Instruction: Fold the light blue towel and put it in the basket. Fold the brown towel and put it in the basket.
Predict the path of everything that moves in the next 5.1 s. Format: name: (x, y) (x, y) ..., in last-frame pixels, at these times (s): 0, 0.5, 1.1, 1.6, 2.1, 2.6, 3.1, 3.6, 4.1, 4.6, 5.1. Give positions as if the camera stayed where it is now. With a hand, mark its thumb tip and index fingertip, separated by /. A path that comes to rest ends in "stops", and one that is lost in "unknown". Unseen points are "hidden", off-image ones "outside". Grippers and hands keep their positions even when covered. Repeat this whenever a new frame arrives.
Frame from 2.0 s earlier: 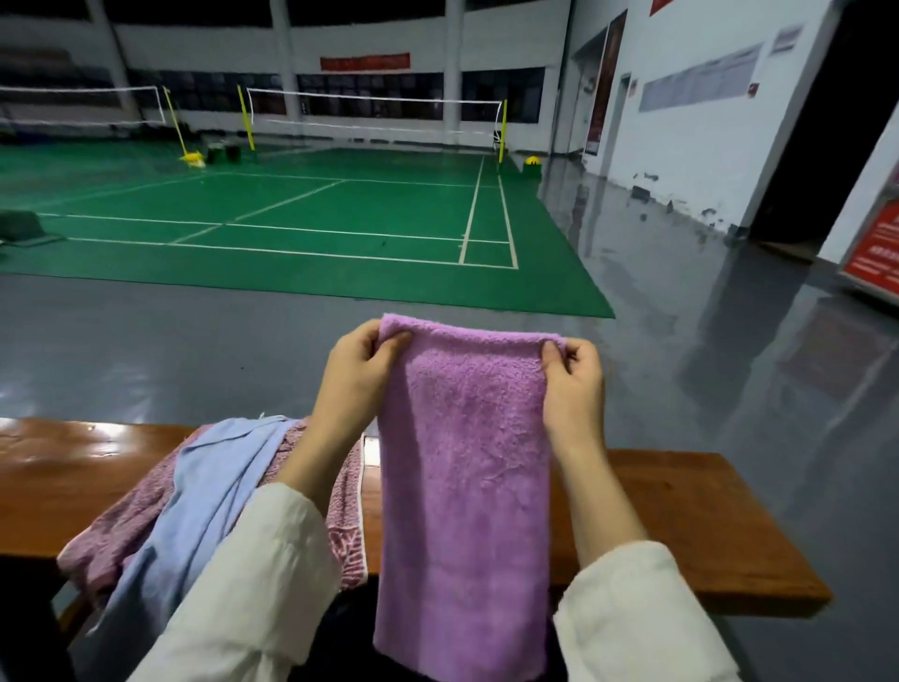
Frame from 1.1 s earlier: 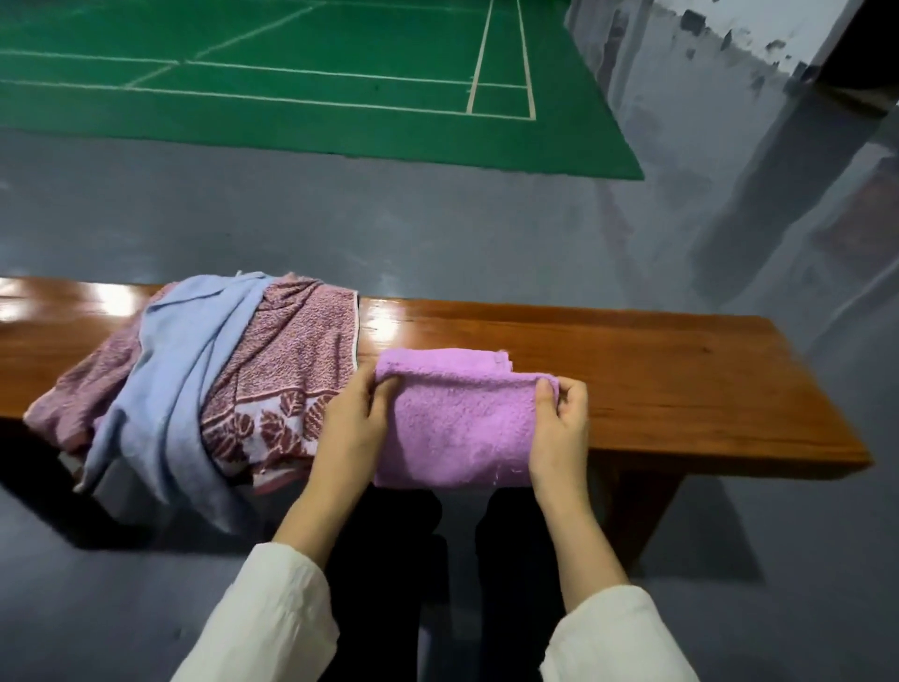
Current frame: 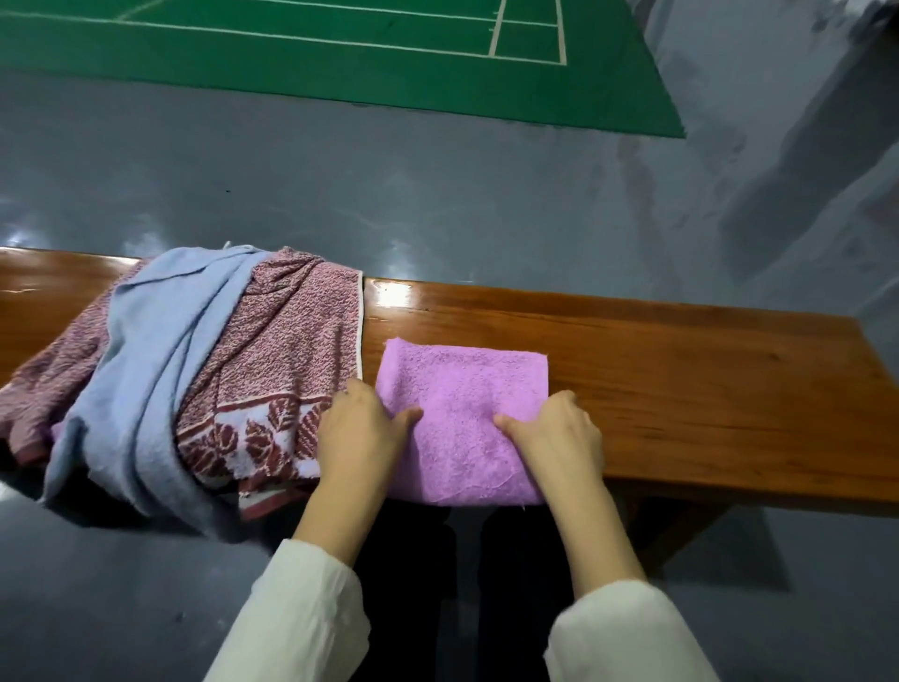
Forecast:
pinkish-purple towel: (461, 422) (530, 399) outside hidden outside outside outside outside hidden hidden hidden
light blue towel: (148, 373) (148, 373) (148, 373) (148, 373) (148, 373) (148, 373) (148, 373) (148, 373) (148, 373) (148, 373) (160, 340)
left hand: (414, 404)/(362, 395) (484, 335)/(463, 347) outside unknown
right hand: (498, 410)/(556, 404) (595, 364)/(605, 372) unknown

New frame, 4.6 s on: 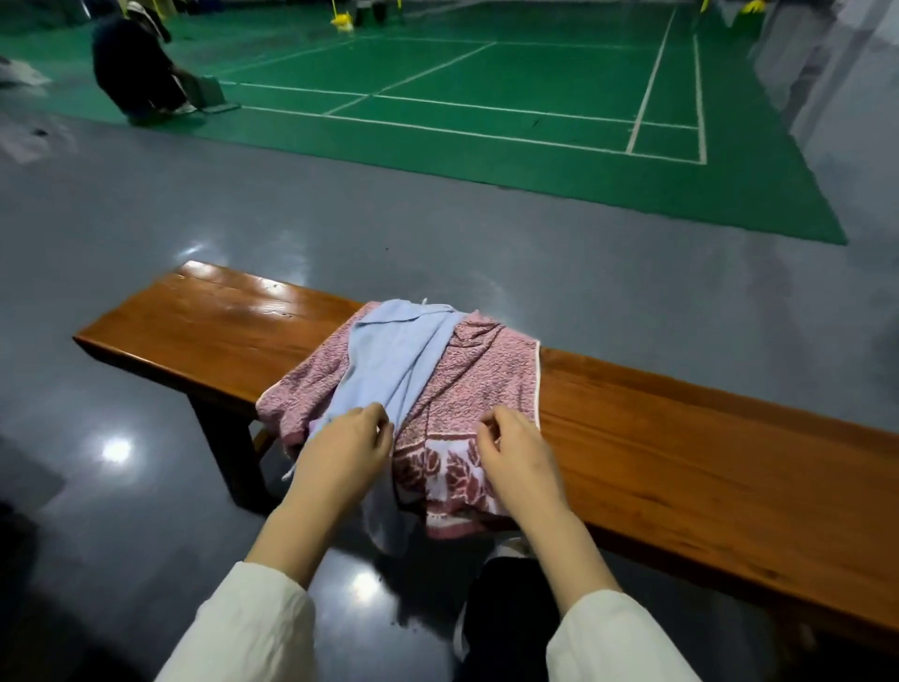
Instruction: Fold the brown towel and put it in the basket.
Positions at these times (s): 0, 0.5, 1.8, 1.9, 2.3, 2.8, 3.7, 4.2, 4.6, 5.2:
light blue towel: (382, 380) (391, 372) (596, 346) (653, 365) (691, 483) (694, 482) (686, 474) (675, 489) (695, 513) (678, 574)
left hand: (389, 414)/(380, 423) (365, 403)/(353, 407) (607, 289)/(627, 266) (657, 303)/(672, 278) (681, 416)/(681, 387) (714, 482)/(696, 470) (693, 486)/(707, 507) (659, 455)/(650, 480) (637, 504)/(634, 512) (577, 517)/(542, 540)
right hand: (480, 417)/(479, 418) (404, 370)/(430, 368) (672, 306)/(638, 306) (757, 332)/(717, 324) (776, 455)/(741, 450) (774, 484)/(746, 475) (719, 492)/(725, 494) (698, 489)/(725, 448) (794, 496)/(795, 507) outside/(893, 618)

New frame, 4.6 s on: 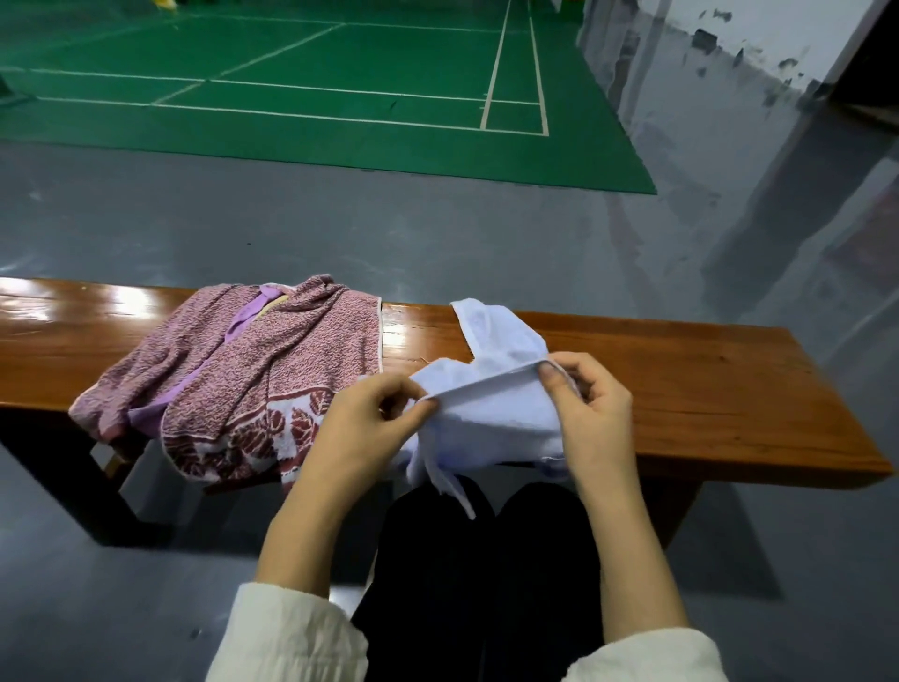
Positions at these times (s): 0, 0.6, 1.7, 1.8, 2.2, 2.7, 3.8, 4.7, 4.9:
light blue towel: (485, 401) (485, 457) (433, 434) (429, 434) (460, 442) (440, 458) (444, 456) (430, 469) (459, 457)
left hand: (433, 402)/(429, 408) (387, 427)/(364, 457) (347, 408)/(346, 423) (331, 406)/(330, 422) (497, 417)/(491, 392) (495, 591)/(486, 540) (404, 407)/(390, 408) (367, 411)/(356, 391) (408, 416)/(436, 382)
right hand: (538, 364)/(533, 370) (618, 427)/(614, 436) (558, 401)/(542, 380) (553, 390)/(536, 373) (466, 390)/(457, 401) (476, 517)/(484, 505) (500, 413)/(507, 417) (500, 421)/(509, 424) (476, 391)/(492, 391)

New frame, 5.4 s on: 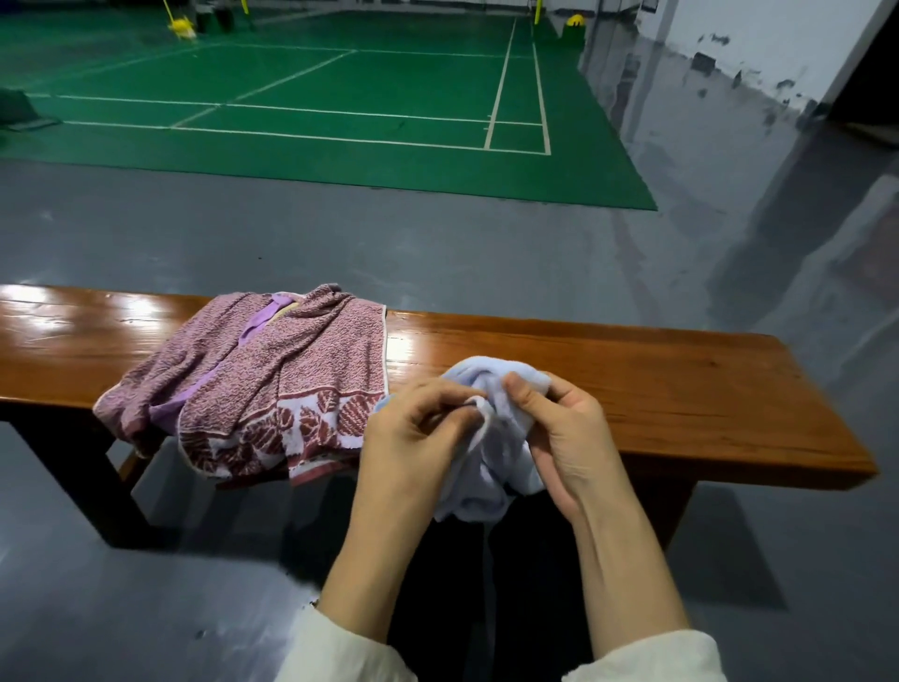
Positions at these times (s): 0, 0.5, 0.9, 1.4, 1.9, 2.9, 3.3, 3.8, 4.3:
light blue towel: (485, 436) (510, 444) (513, 450) (502, 401) (505, 387) (522, 350) (521, 211) (501, 389) (486, 413)
left hand: (474, 409)/(486, 399) (517, 400)/(487, 425) (529, 407)/(486, 421) (448, 394)/(399, 420) (373, 358)/(343, 388) (283, 164)/(279, 156) outside (348, 348)/(350, 360) (392, 361)/(391, 359)
right hand: (503, 378)/(491, 382) (546, 374)/(495, 400) (525, 392)/(491, 414) (596, 273)/(576, 284) (674, 189)/(643, 216) (834, 139)/(789, 173) (849, 17)/(799, 37) (702, 359)/(682, 353) (542, 372)/(540, 345)

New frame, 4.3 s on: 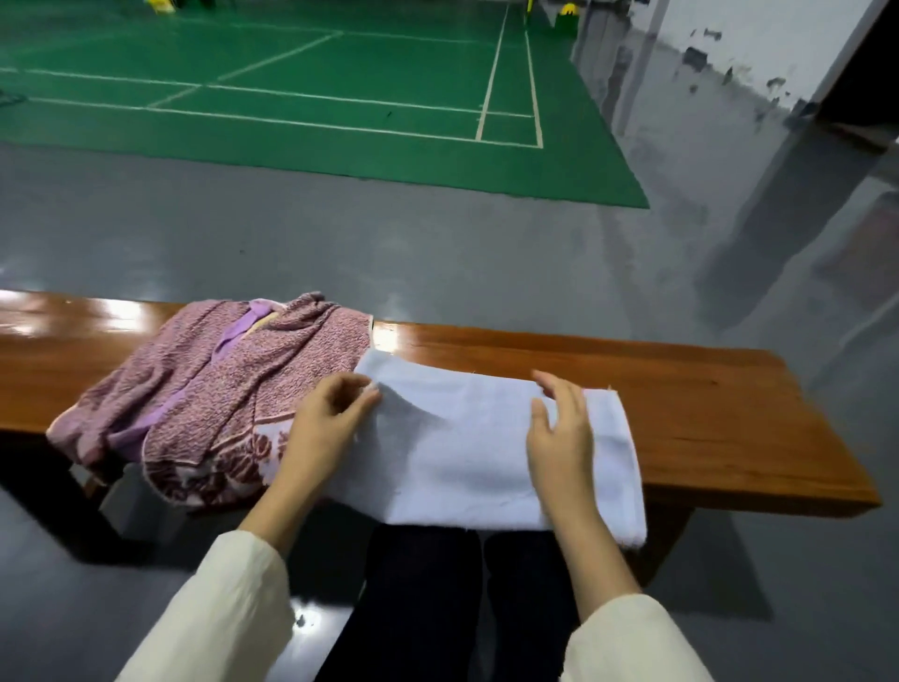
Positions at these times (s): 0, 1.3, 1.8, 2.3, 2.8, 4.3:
light blue towel: (478, 450) (474, 439) (512, 472) (506, 463) (520, 415) (484, 444)
left hand: (376, 392)/(375, 390) (406, 359)/(409, 364) (442, 403)/(461, 408) (405, 466)/(407, 453) (401, 340)/(382, 337) (417, 398)/(428, 401)
right hand: (538, 405)/(536, 375) (420, 377)/(420, 372) (448, 408)/(440, 383) (498, 377)/(500, 375) (576, 305)/(591, 308) (579, 396)/(564, 403)

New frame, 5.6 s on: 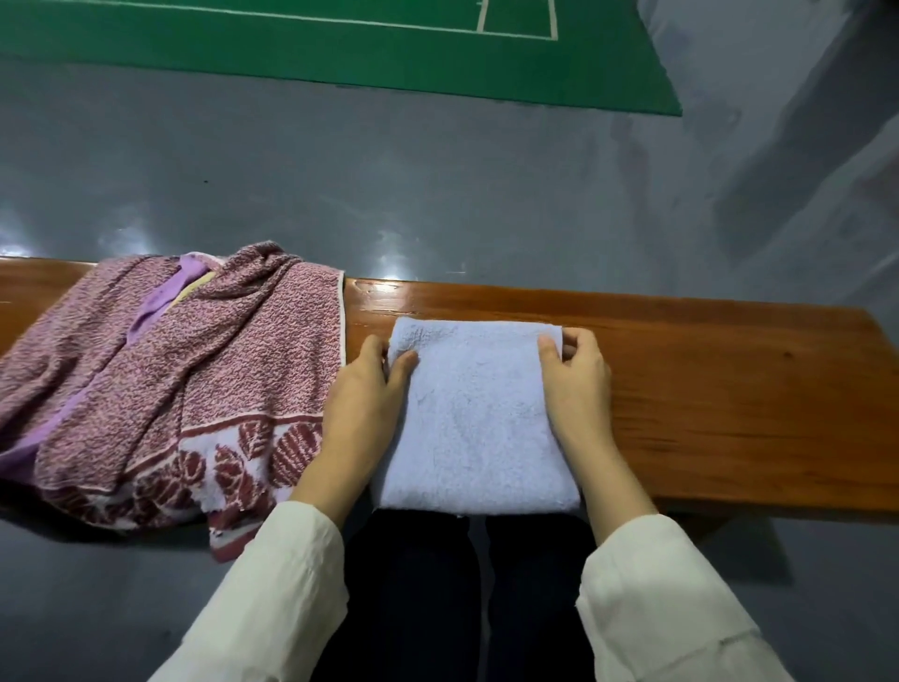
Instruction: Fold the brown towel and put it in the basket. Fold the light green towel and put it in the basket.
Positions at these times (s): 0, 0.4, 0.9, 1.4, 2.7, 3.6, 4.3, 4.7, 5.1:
light blue towel: (475, 418) (472, 421) (466, 424) (768, 532) hidden outside hidden hidden hidden
left hand: (414, 346)/(392, 358) (432, 390)/(392, 408) (415, 370)/(413, 369) (619, 369)/(628, 380) outside outside outside outside (464, 434)/(445, 429)
right hand: (545, 332)/(551, 335) (513, 398)/(546, 411) (528, 374)/(524, 373) (852, 452)/(851, 431) unknown

